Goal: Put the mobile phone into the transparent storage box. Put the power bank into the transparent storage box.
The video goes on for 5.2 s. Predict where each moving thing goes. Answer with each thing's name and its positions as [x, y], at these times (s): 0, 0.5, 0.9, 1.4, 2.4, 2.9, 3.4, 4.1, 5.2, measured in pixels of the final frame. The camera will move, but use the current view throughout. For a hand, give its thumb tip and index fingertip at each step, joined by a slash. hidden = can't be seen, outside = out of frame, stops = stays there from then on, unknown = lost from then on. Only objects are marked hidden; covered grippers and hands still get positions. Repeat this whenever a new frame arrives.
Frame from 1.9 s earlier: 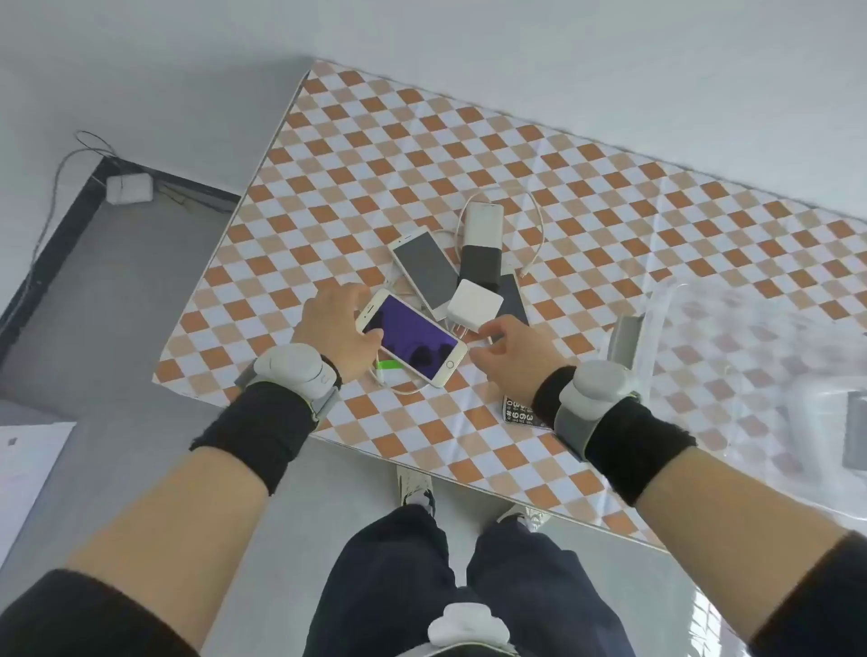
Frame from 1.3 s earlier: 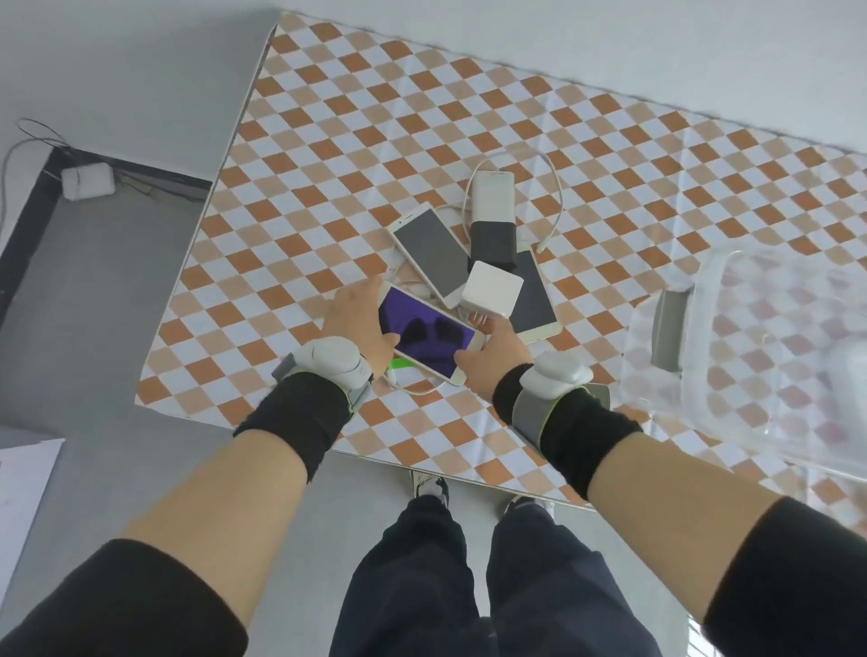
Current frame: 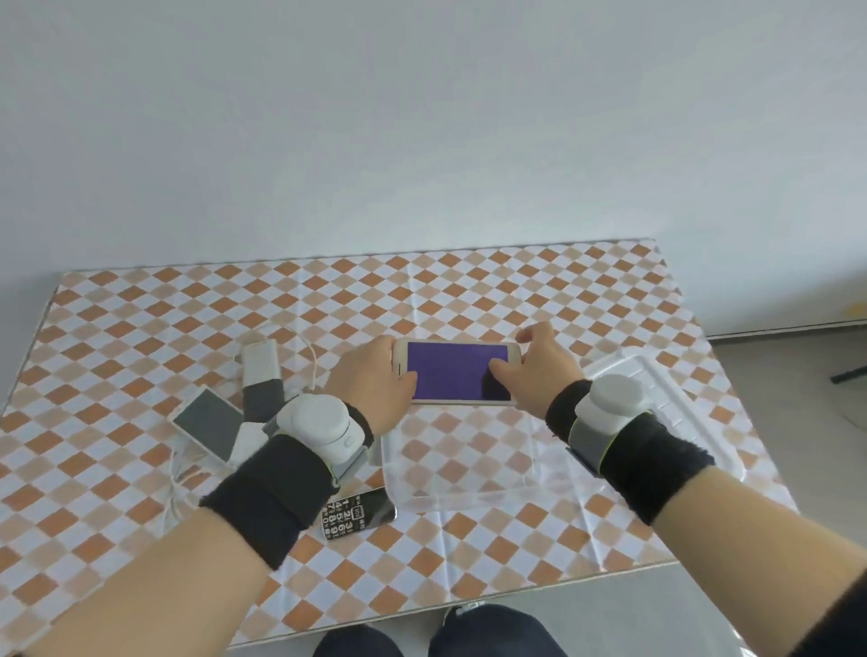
white smartphone with purple screen: [458, 371] [471, 416] [460, 421] stops
white and dark gray power bank: [261, 379] [261, 379] [261, 379] [261, 379] [261, 379] [261, 379] [256, 372] [252, 375] [471, 372]
left hand: [411, 368]/[401, 361] [447, 430]/[438, 420] [445, 433]/[433, 423] [458, 438]/[442, 413] [227, 376]/[257, 378] [149, 426]/[166, 410] [167, 432]/[164, 404] [197, 397]/[189, 365] [438, 395]/[443, 345]
right hand: [495, 355]/[519, 339] [493, 415]/[509, 420] [477, 428]/[492, 436] [476, 424]/[488, 440] [326, 357]/[344, 378] [254, 394]/[273, 393] [232, 395]/[286, 366] [254, 403]/[281, 376] [480, 397]/[475, 340]

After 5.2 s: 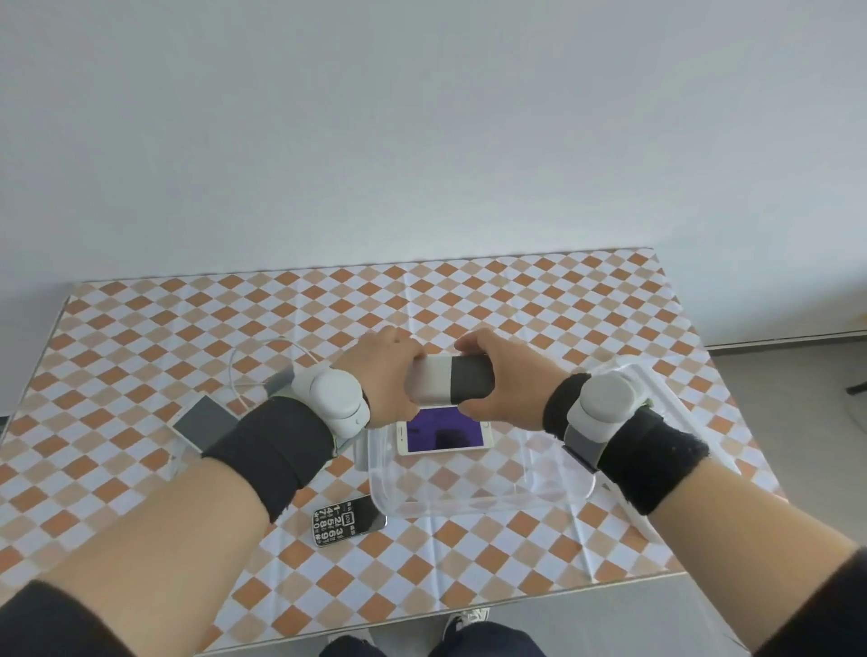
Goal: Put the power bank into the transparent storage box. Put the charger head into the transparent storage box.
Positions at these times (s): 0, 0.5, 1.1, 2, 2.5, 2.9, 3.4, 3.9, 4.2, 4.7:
white and dark gray power bank: [451, 379] [472, 444] [454, 473] stops
white square charger head: [256, 450] [256, 450] [256, 450] [256, 450] [256, 450] [256, 450] [250, 449] [247, 455] [250, 450] [233, 411]
left hand: [419, 401]/[425, 352] [449, 463]/[444, 422] [427, 473]/[427, 443] [433, 416]/[438, 414] [339, 333]/[356, 330] [167, 371]/[190, 369] [138, 452]/[162, 446] [141, 475]/[162, 472] [159, 470]/[177, 468] [199, 413]/[209, 391]
right hand: [459, 404]/[456, 347] [489, 465]/[480, 423] [473, 484]/[474, 465] [489, 430]/[490, 442] [369, 343]/[376, 367] [246, 371]/[264, 391] [259, 447]/[238, 426] [247, 479]/[250, 428] [248, 475]/[256, 420] [239, 432]/[233, 382]

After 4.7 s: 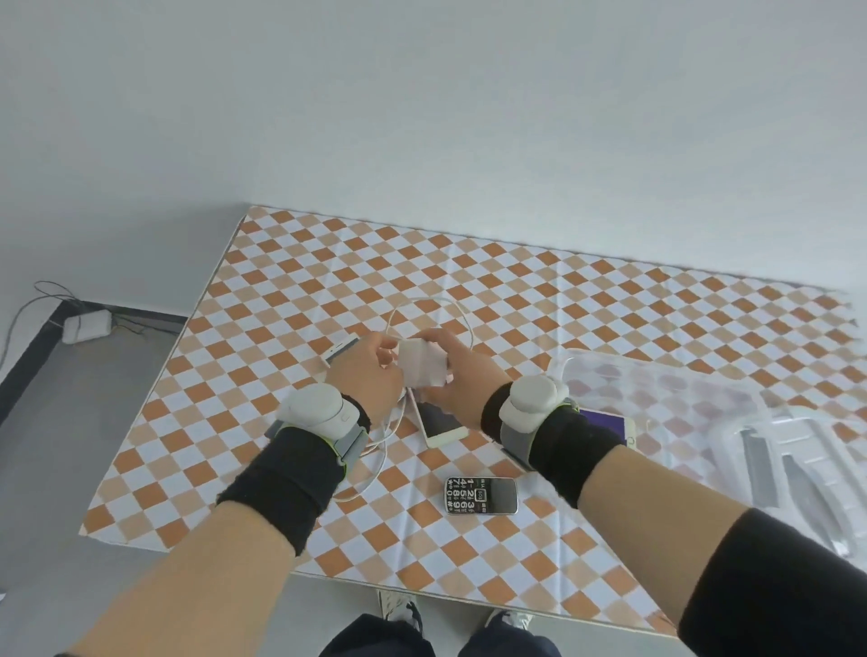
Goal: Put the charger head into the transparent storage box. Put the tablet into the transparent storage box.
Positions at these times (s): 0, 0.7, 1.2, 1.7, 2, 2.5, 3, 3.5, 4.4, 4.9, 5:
white square charger head: [423, 363] [674, 374] [659, 465] [644, 493] [655, 498] stops
large white smartphone with gray screen: [347, 355] [347, 355] [347, 355] [347, 355] [347, 355] [347, 355] [347, 355] [347, 355] [357, 373] [398, 324] [428, 314]
left hand: [391, 357]/[397, 337] [644, 356]/[658, 343] [630, 404]/[643, 396] [614, 413]/[624, 404] [611, 408]/[623, 400] [562, 347]/[591, 352] [366, 341]/[390, 339] [316, 381]/[330, 373] [342, 367]/[326, 338] [371, 315]/[348, 297] [401, 302]/[374, 282]
right hand: [420, 385]/[420, 334] [664, 400]/[691, 335] [683, 496]/[659, 439] [656, 477]/[641, 456] [662, 475]/[646, 456] [616, 361]/[605, 370] [472, 333]/[477, 347] [413, 381]/[421, 379] [376, 398]/[384, 371] [417, 317]/[425, 303] [446, 307]/[460, 283]

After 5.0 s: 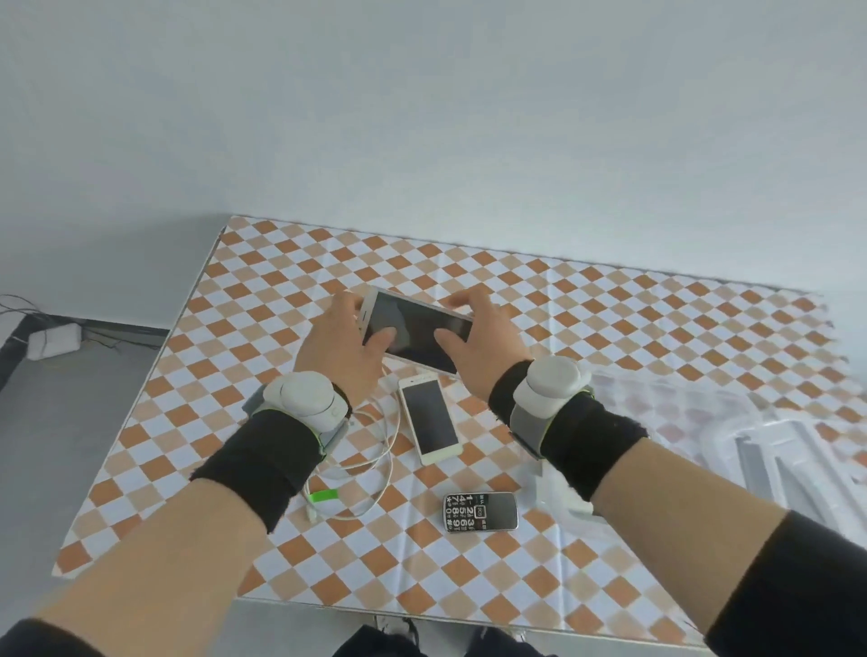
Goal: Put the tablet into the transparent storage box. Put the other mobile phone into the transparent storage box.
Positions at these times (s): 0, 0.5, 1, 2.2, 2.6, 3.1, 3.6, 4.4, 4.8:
large white smartphone with gray screen: [419, 332] [602, 371] [644, 420] [588, 437] stops
small white smartphone with black screen: [431, 419] [431, 419] [431, 419] [431, 419] [431, 419] [431, 419] [431, 419] [421, 414] [430, 385]
left hand: [391, 321]/[362, 301] [572, 359]/[549, 337] [614, 421]/[599, 414] [582, 453]/[574, 464] [620, 395]/[614, 396] [452, 325]/[467, 334] [356, 384]/[366, 374] [355, 401]/[356, 373] [408, 359]/[396, 324]
right hand: [437, 325]/[450, 299] [632, 360]/[653, 332] [663, 418]/[684, 401] [617, 447]/[612, 438] [622, 398]/[621, 411] [522, 343]/[526, 362] [414, 399]/[439, 379] [427, 429]/[438, 433] [451, 381]/[453, 376]

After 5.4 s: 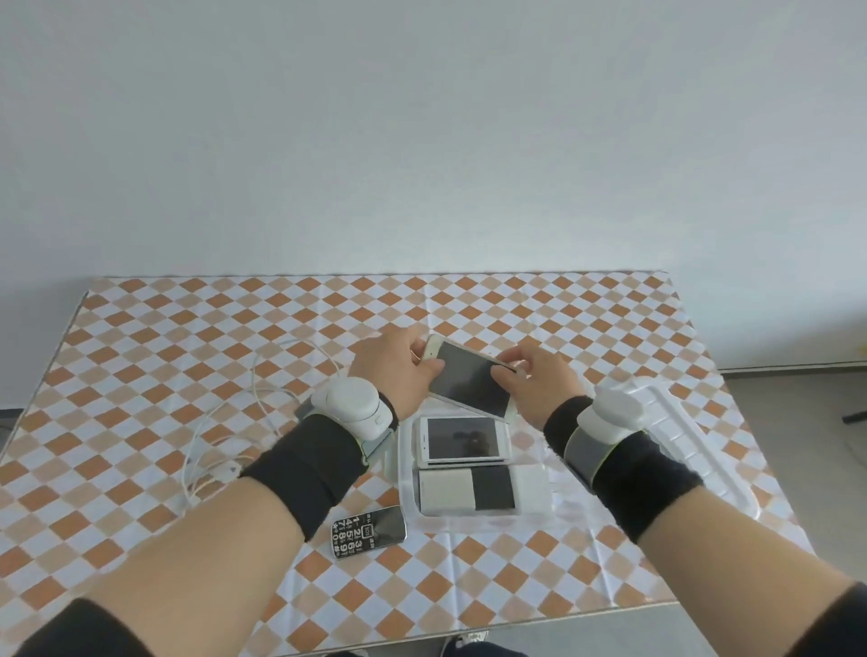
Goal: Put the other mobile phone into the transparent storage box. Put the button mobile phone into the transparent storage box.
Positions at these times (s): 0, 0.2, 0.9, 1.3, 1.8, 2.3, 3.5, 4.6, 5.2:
small white smartphone with black screen: [470, 378] [498, 398] [471, 437] [466, 438] [466, 433] [460, 439] stops
black keypad mobile phone: [368, 531] [368, 531] [368, 531] [368, 531] [368, 531] [368, 531] [368, 531] [291, 531] [343, 399]
left hand: [439, 354]/[424, 354] [460, 378]/[448, 387] [456, 445]/[431, 426] [451, 449]/[440, 446] [454, 446]/[445, 452] [455, 424]/[447, 407] [291, 452]/[301, 451] [251, 509]/[258, 502] [303, 373]/[309, 370]
right hand: [495, 360]/[500, 359] [520, 378]/[532, 372] [492, 434]/[493, 421] [489, 442]/[488, 426] [490, 442]/[487, 421] [495, 410]/[490, 404] [330, 458]/[324, 460] [281, 555]/[292, 510] [341, 425]/[356, 369]

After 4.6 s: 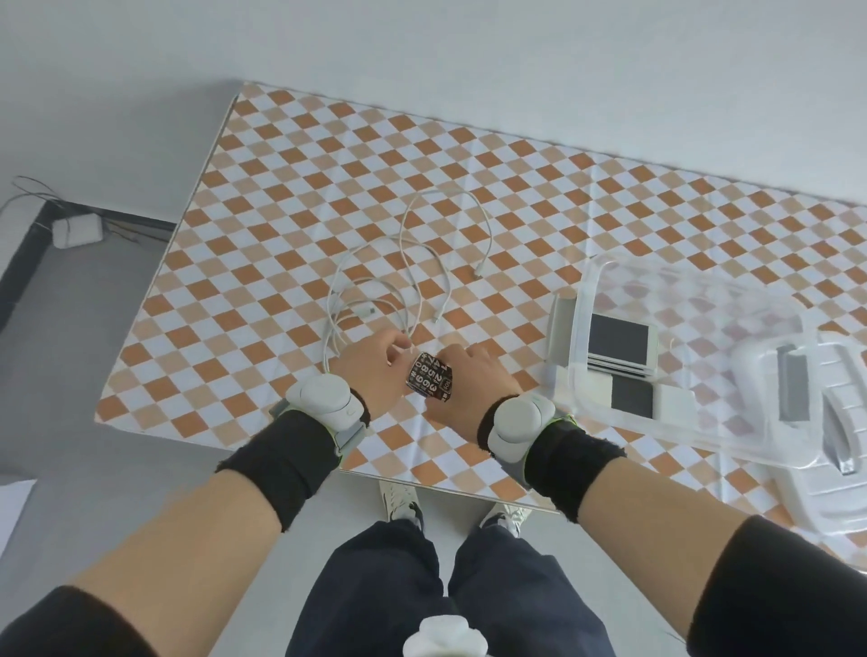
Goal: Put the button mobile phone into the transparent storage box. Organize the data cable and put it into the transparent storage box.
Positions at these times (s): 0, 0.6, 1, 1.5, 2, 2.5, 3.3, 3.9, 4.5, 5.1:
black keypad mobile phone: [439, 379] [560, 253] [684, 295] [624, 337] [605, 325] [598, 326] [610, 329] [610, 329] [610, 329] hidden
white data cable with green tag: [377, 298] [377, 298] [377, 298] [377, 298] [377, 298] [377, 298] [377, 298] [377, 298] [377, 298] [359, 272]
left hand: [407, 348]/[410, 343] [521, 212]/[525, 211] [646, 256]/[656, 250] [614, 278]/[644, 283] [591, 260]/[621, 266] [579, 264]/[611, 269] [433, 242]/[464, 242] [294, 310]/[315, 308] [261, 354]/[283, 353] [278, 251]/[302, 252]
right hand: [427, 397]/[436, 361] [546, 283]/[570, 225] [673, 319]/[686, 275] [630, 353]/[632, 321] [643, 341]/[643, 320] [623, 340]/[628, 334] [562, 237]/[562, 278] [412, 311]/[416, 318] [375, 391]/[378, 387] [360, 210]/[368, 215]

